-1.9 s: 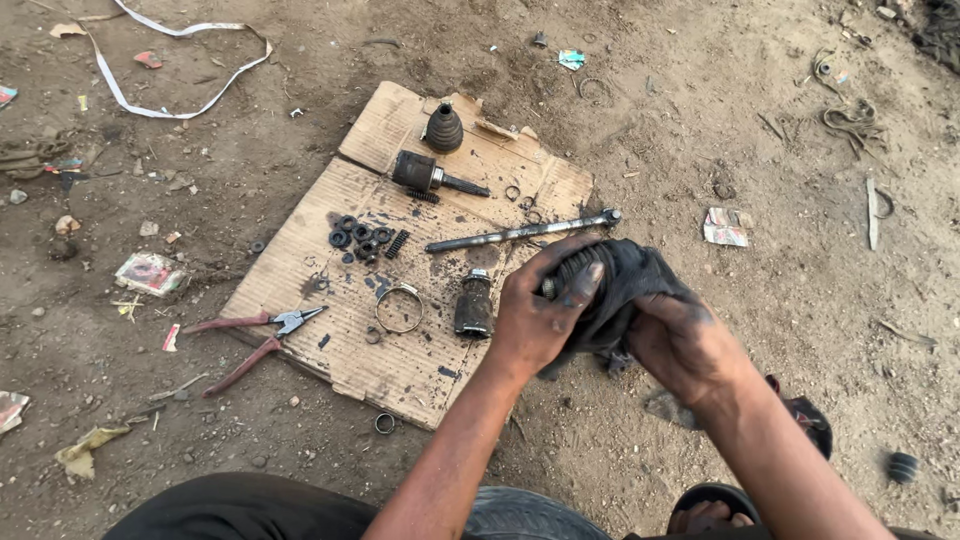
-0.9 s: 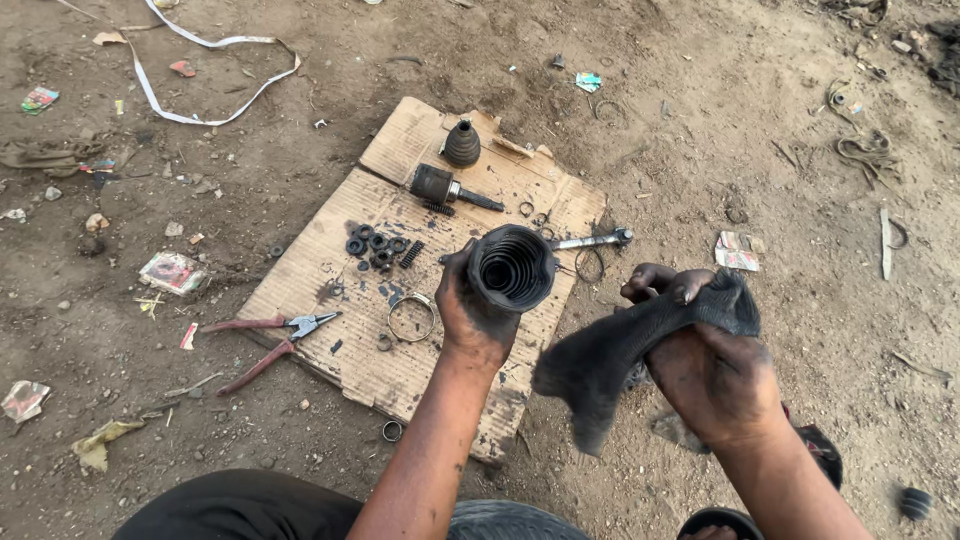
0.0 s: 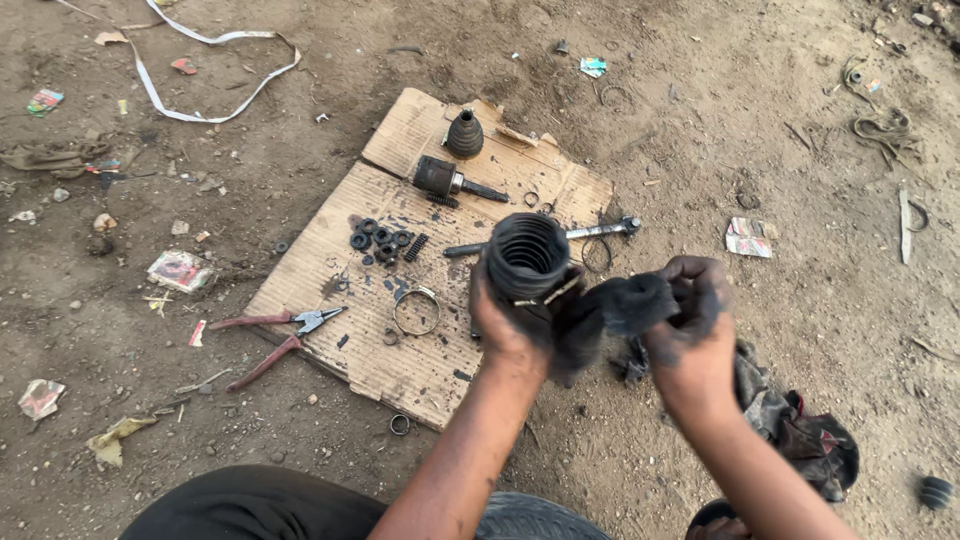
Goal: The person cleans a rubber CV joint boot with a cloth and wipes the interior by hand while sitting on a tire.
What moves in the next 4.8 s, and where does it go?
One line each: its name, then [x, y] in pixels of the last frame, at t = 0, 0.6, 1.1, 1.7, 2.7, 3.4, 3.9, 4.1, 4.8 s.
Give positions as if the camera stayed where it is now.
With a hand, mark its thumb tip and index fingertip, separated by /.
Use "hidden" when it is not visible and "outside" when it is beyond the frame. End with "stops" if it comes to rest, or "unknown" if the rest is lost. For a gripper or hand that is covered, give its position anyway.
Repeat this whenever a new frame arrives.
black ribbed rubber CV boot: [528, 258] [539, 261] [533, 260] [574, 277] [568, 291] [571, 306] [551, 335] [546, 331] [526, 326]
dark grey wiping cloth: [615, 312] [587, 333] [558, 323] stops
left hand: [473, 254]/[521, 237] [488, 252]/[539, 246] [483, 254]/[514, 250] [537, 253]/[546, 272] [540, 243]/[533, 251] [560, 256]/[541, 318] [549, 282]/[570, 323] [549, 281]/[573, 315] [535, 285]/[563, 301]
right hand: [639, 290]/[658, 275] [607, 321]/[603, 314] [619, 314]/[598, 274] [617, 330]/[591, 291] [601, 333]/[581, 292] [615, 347]/[598, 330] [621, 351]/[581, 332] [612, 362]/[578, 336] [656, 365]/[583, 322]

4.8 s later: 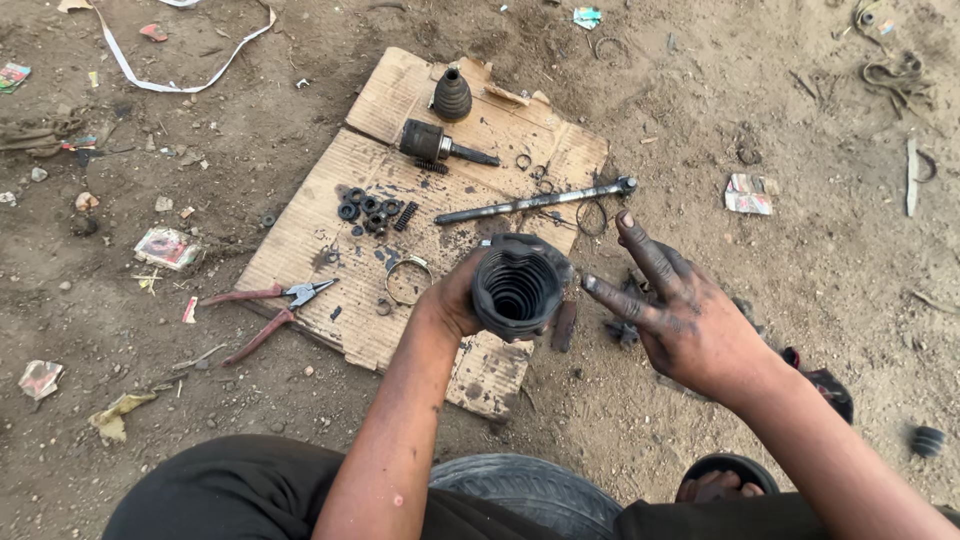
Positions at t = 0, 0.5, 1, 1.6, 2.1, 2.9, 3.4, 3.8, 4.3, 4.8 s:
black ribbed rubber CV boot: [516, 288] [501, 271] [512, 271] [519, 272] [526, 273] [534, 255] [533, 250] [536, 251] [545, 256] [524, 262]
left hand: [525, 247]/[553, 263] [484, 221]/[529, 251] [506, 226]/[529, 251] [503, 227]/[534, 245] [517, 228]/[542, 252] [515, 208]/[517, 215] [509, 206]/[512, 216] [512, 207]/[515, 209] [518, 220]/[508, 264] [506, 225]/[528, 245]
right hand: [647, 323]/[572, 282] [665, 310]/[646, 292] [640, 338]/[646, 319] [645, 330]/[640, 318] [616, 292]/[592, 262] [597, 286]/[547, 252] [585, 283]/[545, 238] [586, 288]/[542, 241] [583, 290]/[548, 242] [579, 293]/[537, 265]

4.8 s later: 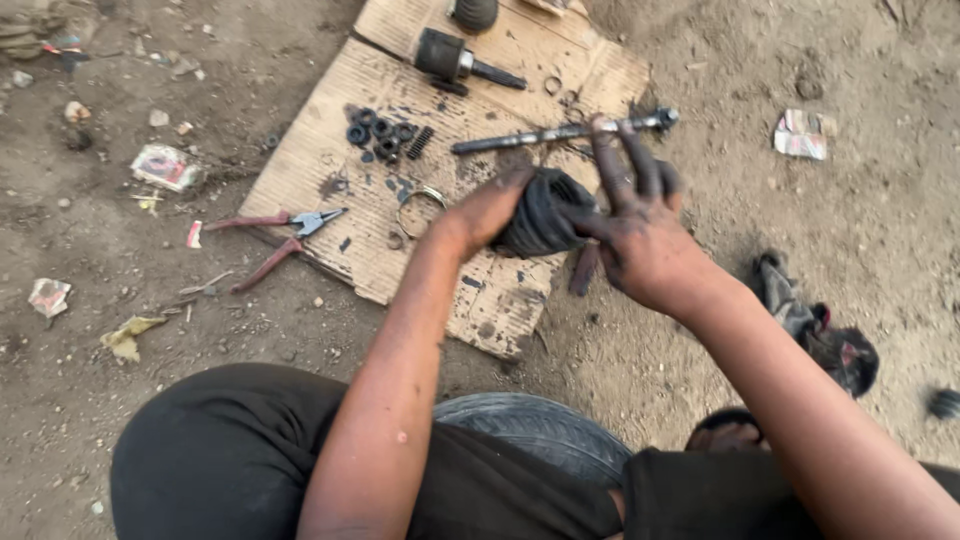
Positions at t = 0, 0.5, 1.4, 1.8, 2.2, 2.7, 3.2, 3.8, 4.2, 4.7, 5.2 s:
black ribbed rubber CV boot: [543, 214] [495, 193] [513, 198] [515, 201] [515, 203] [517, 202] [517, 197] [515, 200] [514, 204] [512, 209] [516, 215]
left hand: [526, 174]/[548, 197] [472, 148]/[509, 157] [490, 152]/[524, 169] [502, 155]/[524, 169] [504, 153]/[527, 173] [501, 154]/[526, 168] [483, 149]/[523, 163] [484, 156]/[523, 164] [481, 154]/[520, 167] [488, 161]/[520, 171] [497, 164]/[531, 181]
right hand: [599, 245]/[557, 215] [598, 238]/[541, 185] [701, 295]/[681, 287] [644, 283]/[683, 281] [663, 278]/[695, 273] [647, 286]/[668, 229] [588, 206]/[574, 154] [561, 244]/[513, 194] [548, 243]/[509, 192] [555, 237]/[508, 198] [558, 244]/[507, 222]

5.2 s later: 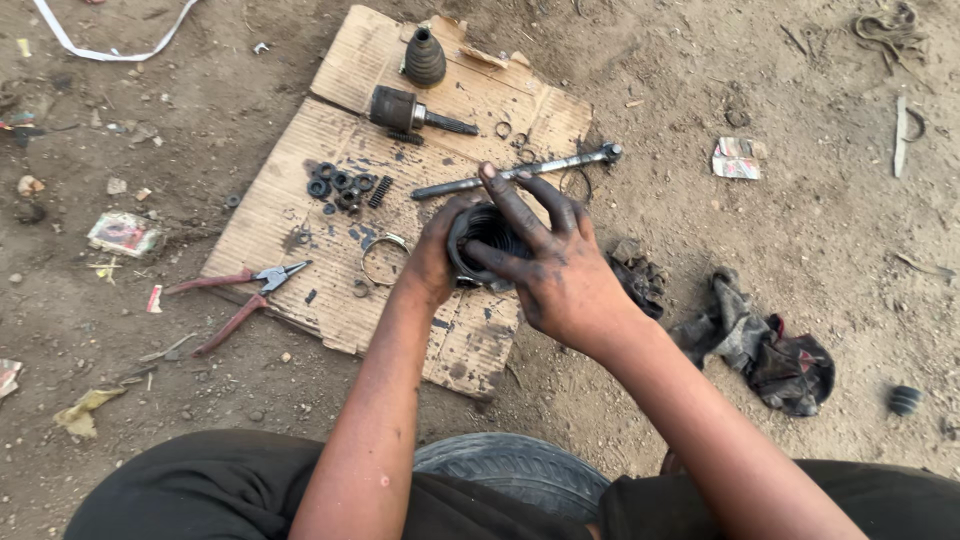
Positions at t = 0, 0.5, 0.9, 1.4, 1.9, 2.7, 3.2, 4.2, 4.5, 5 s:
black ribbed rubber CV boot: [483, 245] [458, 291] [460, 291] [458, 244] [466, 248] [473, 249] [485, 254] [472, 249] stops
small crumpled greasy rag: [638, 279] [638, 279] [638, 279] [638, 279] [638, 279] [641, 270] [599, 274] [599, 274] [599, 274] [597, 262]
left hand: [461, 196]/[496, 210] [478, 235]/[497, 249] [474, 220]/[494, 221] [436, 193]/[454, 199] [451, 198]/[459, 219] [457, 197]/[472, 214] [458, 196]/[465, 228] [429, 168]/[444, 213] [421, 170]/[436, 203] [429, 172]/[445, 210]
right hand: [526, 275]/[473, 256] [519, 309]/[450, 304] [511, 307]/[454, 303] [671, 204]/[633, 177] [666, 297]/[674, 290] [636, 306]/[651, 246] [560, 278]/[510, 261] [546, 294]/[508, 268] [631, 224]/[646, 217] [634, 292]/[635, 265]

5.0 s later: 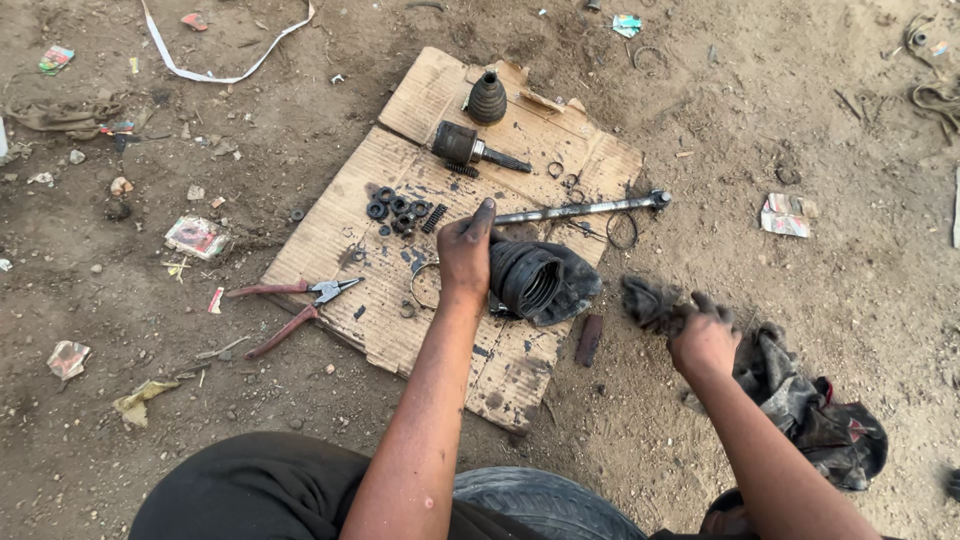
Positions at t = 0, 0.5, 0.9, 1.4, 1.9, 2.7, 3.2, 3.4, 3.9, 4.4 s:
black ribbed rubber CV boot: [523, 279] [527, 280] [531, 269] [529, 268] [518, 265] [511, 258] [498, 238] [498, 239] [525, 251] [527, 239]
dark grey wiping cloth: [574, 285] [574, 285] [574, 285] [574, 285] [574, 285] [574, 285] [574, 285] [574, 285] [574, 284] [554, 285]
small crumpled greasy rag: [653, 305] [668, 313] [668, 313] [668, 313] [668, 313] [668, 313] [662, 307] [668, 308] [676, 321] [676, 321]
left hand: [486, 204]/[497, 241] [495, 200]/[496, 247] [499, 197]/[505, 238] [486, 199]/[497, 230] [463, 194]/[479, 241] [451, 194]/[475, 239] [429, 195]/[454, 239] [423, 197]/[449, 242] [450, 219]/[497, 237] [486, 214]/[527, 230]
right hand: [674, 336]/[676, 309] [665, 281]/[658, 261] [582, 290]/[567, 255] [574, 303]/[558, 256] [615, 299]/[613, 280] [704, 312]/[722, 276] [685, 334]/[701, 316] [692, 339]/[705, 324] [546, 298]/[554, 288] [555, 287]/[567, 287]

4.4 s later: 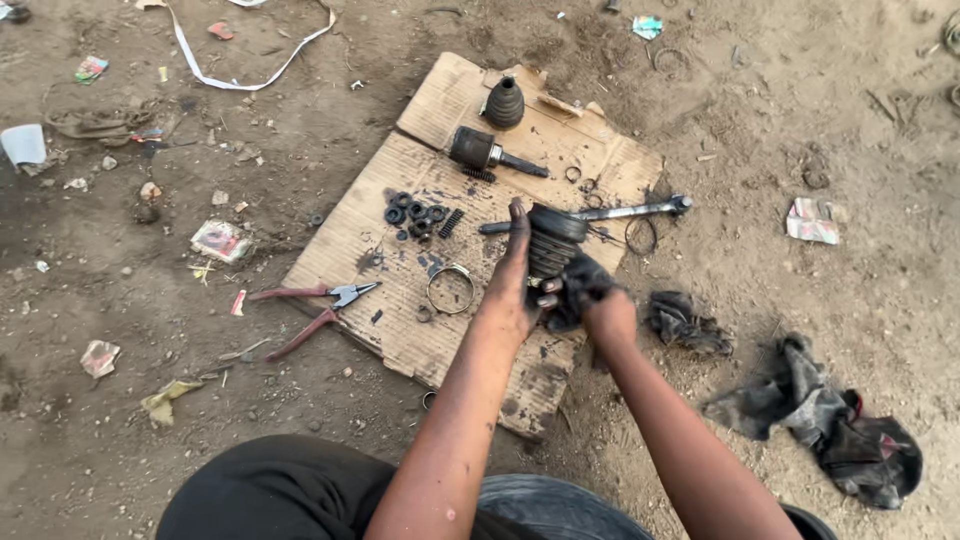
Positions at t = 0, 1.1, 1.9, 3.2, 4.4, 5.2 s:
black ribbed rubber CV boot: [552, 245] [611, 250] [602, 243] [596, 232] [630, 278] [658, 270]
dark grey wiping cloth: [579, 291] [699, 285] [666, 290] [872, 261] [882, 324] [922, 283]
left hand: [512, 220]/[551, 236] [634, 268]/[591, 234] [619, 276]/[566, 220] [616, 274]/[576, 202] [646, 319]/[626, 288] [662, 296]/[644, 207]
right hand: [578, 293]/[589, 292] [662, 261]/[657, 239] [636, 287]/[632, 255] [755, 255]/[741, 218] [686, 277]/[657, 256] [694, 241]/[696, 278]

